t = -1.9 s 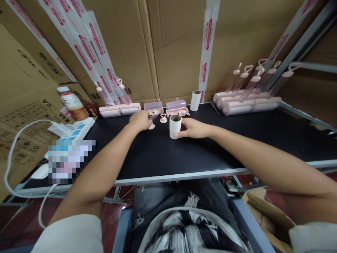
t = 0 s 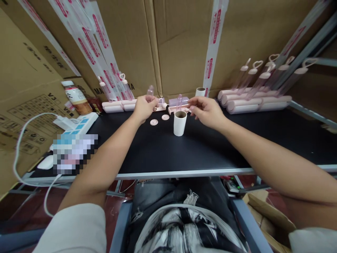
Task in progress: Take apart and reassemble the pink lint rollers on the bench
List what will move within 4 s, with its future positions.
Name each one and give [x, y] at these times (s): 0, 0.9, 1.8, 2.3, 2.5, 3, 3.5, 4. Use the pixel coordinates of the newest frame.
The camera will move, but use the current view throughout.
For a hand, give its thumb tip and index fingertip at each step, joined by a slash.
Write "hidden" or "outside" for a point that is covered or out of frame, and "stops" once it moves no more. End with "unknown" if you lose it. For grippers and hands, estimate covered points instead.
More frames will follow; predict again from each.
clear pink handle tube: [150, 95] [166, 100] [167, 112] [168, 117] [169, 117] [172, 109] [190, 108] [192, 125]
pink heart loop cap: [189, 108] [182, 124] [189, 117] [189, 121] [190, 121] [195, 114] [205, 107] [205, 124]
left hand: [160, 101]/[158, 104] [166, 95]/[170, 101] [177, 112]/[177, 111] [178, 115]/[177, 116] [180, 117]/[178, 117] [178, 111]/[179, 102] [158, 124]/[156, 119] [161, 123]/[161, 120]
right hand: [188, 109]/[185, 105] [179, 131]/[181, 127] [183, 125]/[181, 118] [183, 126]/[189, 128] [185, 128]/[189, 129] [189, 118]/[189, 120] [196, 114]/[201, 113] [204, 130]/[205, 127]

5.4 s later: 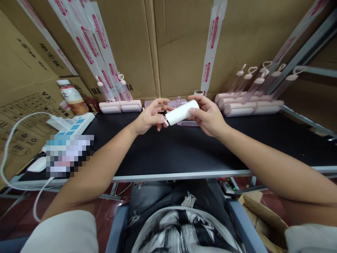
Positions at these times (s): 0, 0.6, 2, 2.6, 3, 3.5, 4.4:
white lint roll: [182, 112] [180, 115] [190, 108] [190, 108] [187, 111] [186, 110] [192, 107]
round pink end cap: [165, 119] [164, 122] [191, 93] [194, 94] [193, 96] [194, 96] [196, 94]
round pink end cap: [164, 119] [164, 119] [164, 119] [162, 123] [176, 126] [175, 124] hidden
left hand: [167, 121]/[168, 102] [168, 124]/[171, 108] [153, 116]/[155, 111] [165, 128]/[164, 123] [176, 133]/[176, 115] [177, 124]/[173, 112] [169, 116]/[167, 107]
right hand: [188, 111]/[188, 99] [187, 112]/[185, 104] [188, 117]/[188, 93] [187, 110]/[192, 99] [185, 116]/[191, 100] [184, 117]/[191, 100] [182, 119]/[193, 88]

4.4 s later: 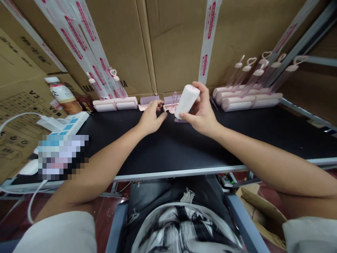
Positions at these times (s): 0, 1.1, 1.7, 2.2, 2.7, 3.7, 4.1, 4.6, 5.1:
white lint roll: [187, 102] [183, 107] [178, 112] [174, 116] [170, 120] [174, 123] [175, 123] [173, 126] [177, 103]
round pink end cap: [192, 89] [187, 92] [182, 98] [177, 101] [172, 105] hidden hidden hidden hidden
pink roller frame: [146, 107] [154, 115] [147, 121] [158, 124] [159, 126] [163, 130] [165, 129] [156, 126] [165, 114]
left hand: [166, 113]/[163, 103] [151, 110]/[146, 111] [159, 116]/[157, 110] [163, 110]/[162, 104] [166, 105]/[166, 108] [169, 107]/[173, 104] [172, 109]/[173, 103] [175, 126]/[174, 112] unknown
right hand: [178, 116]/[189, 82] [178, 117]/[184, 89] [175, 114]/[179, 103] [170, 118]/[176, 104] [167, 126]/[172, 106] [171, 137]/[167, 106] [173, 140]/[164, 105] [173, 143]/[163, 108] [177, 118]/[171, 116]

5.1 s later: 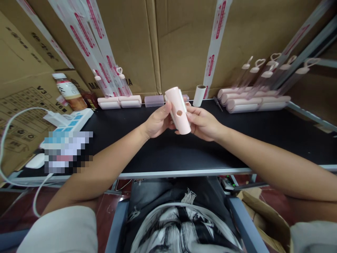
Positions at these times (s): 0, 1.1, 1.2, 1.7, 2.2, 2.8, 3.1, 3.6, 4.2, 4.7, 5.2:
white lint roll: [183, 102] [159, 112] [160, 113] [161, 115] [164, 116] [164, 118] [164, 119] [163, 115] [166, 115] [168, 117] [171, 121]
clear pink handle tube: hidden [182, 117] [183, 117] [182, 119] [180, 120] [181, 123] [182, 122] [182, 120] [183, 120] [186, 121] [161, 93]
pink heart loop cap: hidden hidden hidden hidden hidden hidden hidden hidden hidden [201, 127] [152, 72]
pink roller frame: [178, 111] [166, 114] [167, 115] [168, 116] [171, 119] [172, 120] [171, 121] [171, 118] [174, 117] [176, 108] [171, 112]
clear pink roller cover: [154, 100] [154, 100] [154, 100] [154, 100] [154, 100] [154, 100] [159, 98] [156, 102] [169, 113] [171, 117] [173, 122]
right hand: [183, 117]/[176, 115] [182, 122]/[178, 117] [181, 123]/[176, 117] [180, 124]/[175, 118] [179, 125]/[176, 123] [180, 126]/[177, 125] [180, 126]/[177, 125] [180, 124]/[178, 124] [181, 124]/[179, 124] [180, 117]/[180, 116] [186, 99]/[177, 112]

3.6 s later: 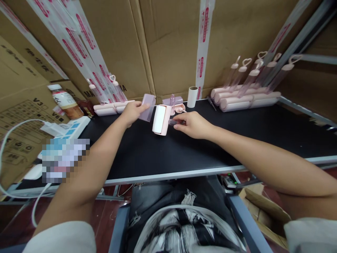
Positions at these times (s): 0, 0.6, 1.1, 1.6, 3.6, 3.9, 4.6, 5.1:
white lint roll: [158, 119] [161, 118] [164, 120] [166, 124] hidden [105, 117] stops
clear pink handle tube: [176, 122] [177, 122] [179, 123] [153, 98] hidden [92, 100] stops
pink heart loop cap: hidden hidden [193, 129] [143, 79] hidden [85, 90] stops
pink roller frame: [166, 121] [169, 120] [170, 111] [165, 115] hidden [103, 113] stops
clear pink roller cover: [147, 108] [160, 117] [163, 122] [165, 126] hidden [105, 118] stops
clear pink handle tube: [172, 100] [172, 100] [172, 100] [172, 100] [172, 100] [172, 100] [170, 107] [156, 99]
pink heart loop cap: hidden hidden hidden hidden [172, 112] [172, 112] [172, 119] [173, 141]
round pink end cap: hidden hidden hidden hidden [179, 110] [179, 110] [179, 114] [170, 121]
left hand: [153, 106]/[149, 109] [167, 117]/[164, 112] [166, 127]/[176, 112] [167, 124]/[163, 115] unknown
right hand: [175, 126]/[174, 127] [176, 126]/[175, 126] [174, 120]/[174, 119] [178, 102]/[171, 115] [168, 129]/[168, 129] [188, 109]/[186, 110] [181, 114]/[184, 117] [177, 114]/[183, 114]

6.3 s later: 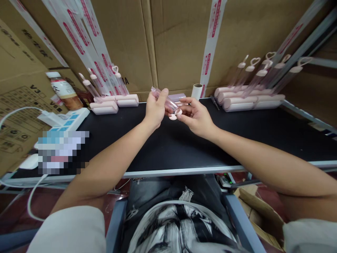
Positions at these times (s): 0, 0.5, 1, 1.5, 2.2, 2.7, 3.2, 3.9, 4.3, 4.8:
white lint roll: [196, 92] [196, 92] [196, 92] [196, 92] [196, 95] [200, 90] [170, 93] [166, 110] [164, 111] [116, 121]
clear pink handle tube: [165, 100] [167, 102] [168, 102] [170, 102] [170, 126] [169, 133] stops
pink heart loop cap: [179, 112] [182, 111] [183, 109] [186, 107] [152, 134] stops
round pink end cap: [173, 117] [173, 117] [173, 117] [173, 117] [173, 117] [173, 117] [173, 117] [173, 117] [173, 117] [129, 130]
round pink end cap: [180, 113] [180, 113] [180, 113] [180, 113] [180, 113] [180, 113] [180, 113] [183, 117] [179, 117] [173, 116]
left hand: [169, 84]/[165, 93] [175, 92]/[170, 99] [175, 95]/[172, 99] [175, 94]/[175, 101] [177, 133]/[168, 128] [177, 124]/[171, 115] [170, 97]/[161, 88] [173, 106]/[161, 101] [171, 112]/[165, 103] [136, 115]/[132, 116]
right hand: [175, 116]/[179, 103] [177, 111]/[177, 115] [180, 111]/[178, 112] [181, 108]/[179, 111] [198, 101]/[198, 84] [199, 89]/[206, 90] [176, 113]/[176, 101] [182, 119]/[180, 113] [182, 117]/[176, 114] [177, 119]/[173, 118]

